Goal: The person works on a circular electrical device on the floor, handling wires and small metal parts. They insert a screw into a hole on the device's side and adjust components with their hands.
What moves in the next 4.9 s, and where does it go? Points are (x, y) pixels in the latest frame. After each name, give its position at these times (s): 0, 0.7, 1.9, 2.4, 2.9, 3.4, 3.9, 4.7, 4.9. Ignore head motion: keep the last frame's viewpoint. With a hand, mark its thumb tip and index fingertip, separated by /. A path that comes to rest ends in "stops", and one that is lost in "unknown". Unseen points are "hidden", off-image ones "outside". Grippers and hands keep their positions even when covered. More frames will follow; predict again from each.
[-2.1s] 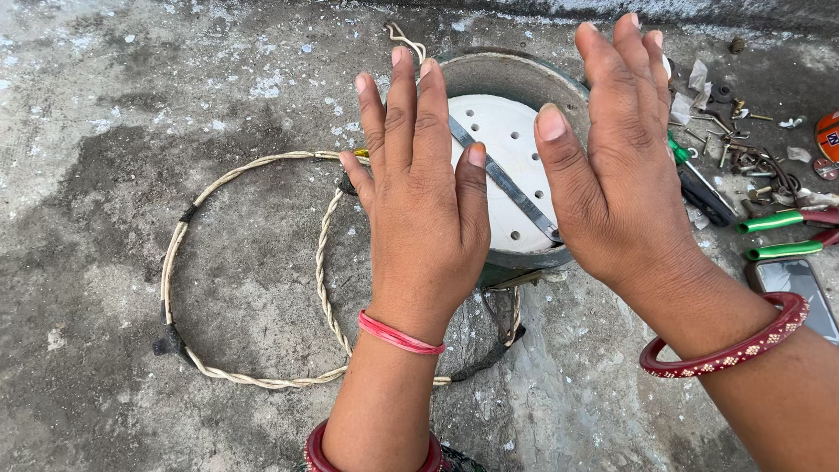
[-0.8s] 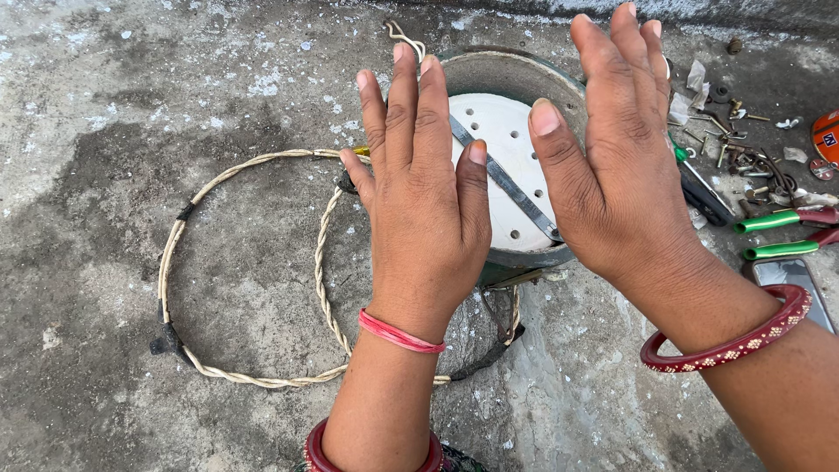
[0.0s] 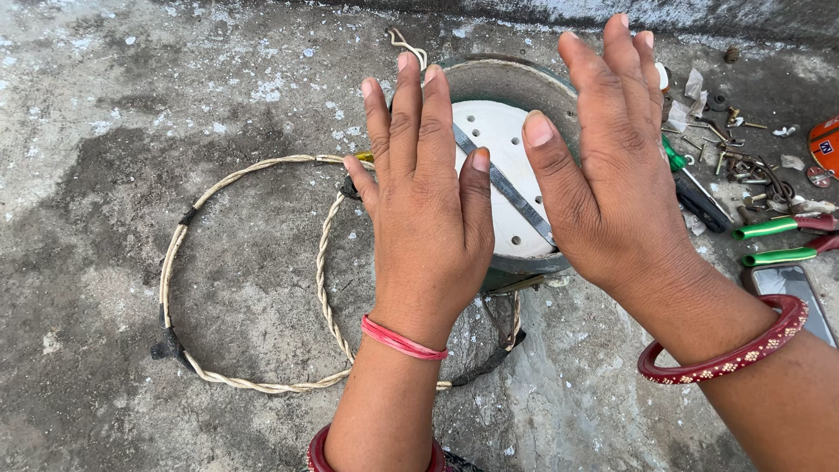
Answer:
round green electric heater with white ceramic plate: (503, 170) (503, 170) (503, 170) (503, 170) (503, 170) (503, 170) (503, 170) (487, 200) (500, 217)
right hand: (533, 137)/(572, 48) (580, 161)/(622, 85) (532, 168)/(578, 46) (634, 131)/outside (750, 121)/outside (772, 117)/outside (618, 183)/(677, 136) (585, 225)/(624, 186) (589, 261)/(635, 227)

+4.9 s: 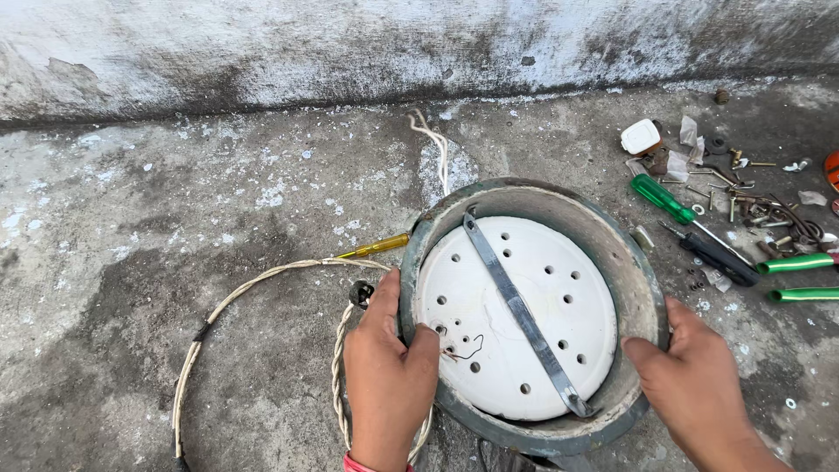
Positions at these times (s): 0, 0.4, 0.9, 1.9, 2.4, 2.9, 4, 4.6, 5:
left hand: (423, 330)/(389, 271) (427, 347)/(394, 291) (397, 300)/(366, 279) (434, 295)/(410, 274) (596, 371)/(607, 317) (602, 385)/(606, 334) (622, 435)/(614, 336) (612, 448)/(586, 401) (608, 442)/(587, 412)
right hand: (631, 345)/(673, 300) (639, 352)/(681, 318) (638, 319)/(683, 270) (644, 343)/(631, 321) (655, 334)/(655, 306) (671, 392)/(675, 387) (650, 396)/(646, 386) (646, 425)/(635, 322) (642, 407)/(636, 293)

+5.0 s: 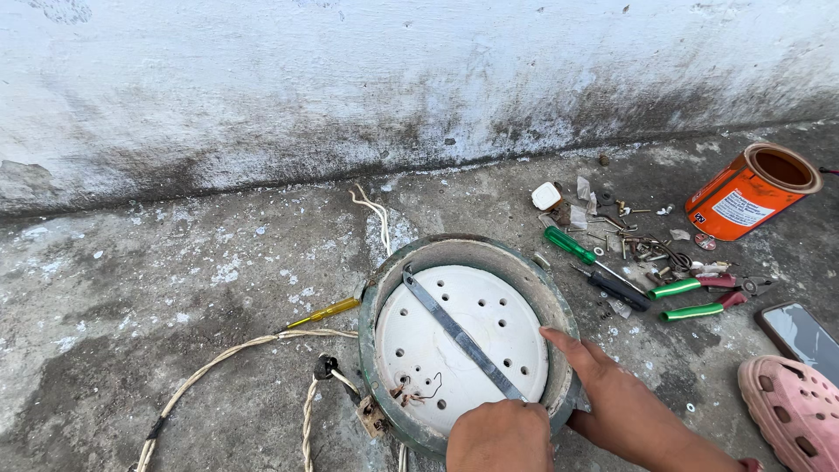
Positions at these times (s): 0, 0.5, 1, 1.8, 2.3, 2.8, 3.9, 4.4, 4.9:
round green electric heater with white ceramic plate: (467, 346) (471, 344) (429, 368) (440, 402) (436, 401) stops
left hand: (539, 458)/(521, 434) (534, 448)/(521, 438) (515, 378)/(476, 332) (566, 423)/(535, 412) (564, 416)/(536, 401) (564, 416)/(537, 405) (569, 419)/(532, 403) (320, 339)/(294, 337) (314, 360)/(307, 356)
right hand: (564, 421)/(546, 323) (583, 407)/(551, 337) (527, 450)/(522, 428) outside (554, 389)/(549, 397) (556, 400)/(550, 393) (558, 390)/(546, 394) (555, 316)/(552, 306) outside

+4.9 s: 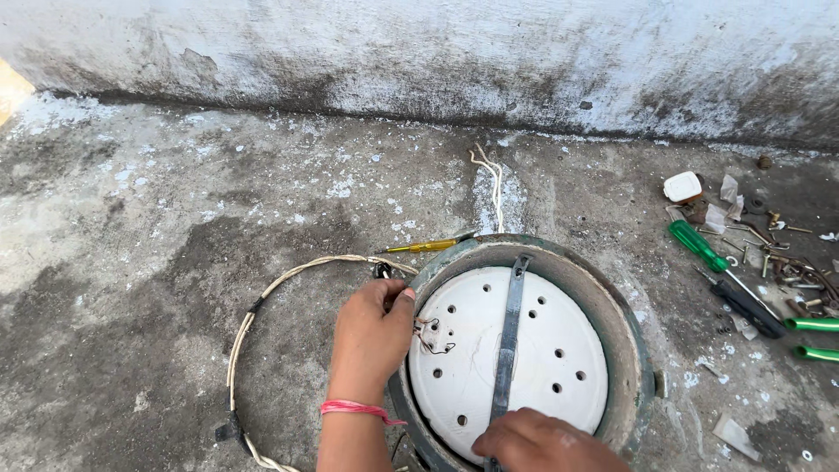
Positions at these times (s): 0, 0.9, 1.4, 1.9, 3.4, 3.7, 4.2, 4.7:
round green electric heater with white ceramic plate: (516, 358) (535, 349) (527, 336) (528, 329) (520, 326) stops
left hand: (407, 291)/(399, 286) (422, 277)/(403, 261) (426, 271)/(387, 262) (431, 327)/(392, 364) (384, 369)/(392, 369) (388, 377)/(390, 367) (384, 374)/(388, 363) (384, 380)/(386, 369)
right hand: (496, 465)/(484, 441) (518, 471)/(515, 441) (473, 440)/(484, 400) (439, 418)/(448, 378) (425, 357)/(418, 358) stops

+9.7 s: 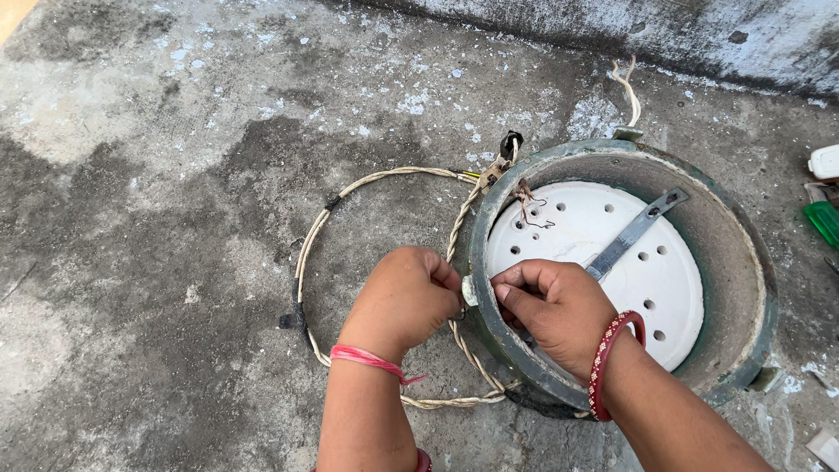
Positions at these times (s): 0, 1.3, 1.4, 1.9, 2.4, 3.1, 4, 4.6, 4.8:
left hand: (452, 301)/(456, 295) (448, 302)/(454, 285) (455, 309)/(457, 291) (459, 281)/(454, 307) (460, 302)/(467, 289) (441, 273)/(450, 294) (455, 296)/(454, 296) (457, 303)/(459, 303) (460, 301)/(457, 304)

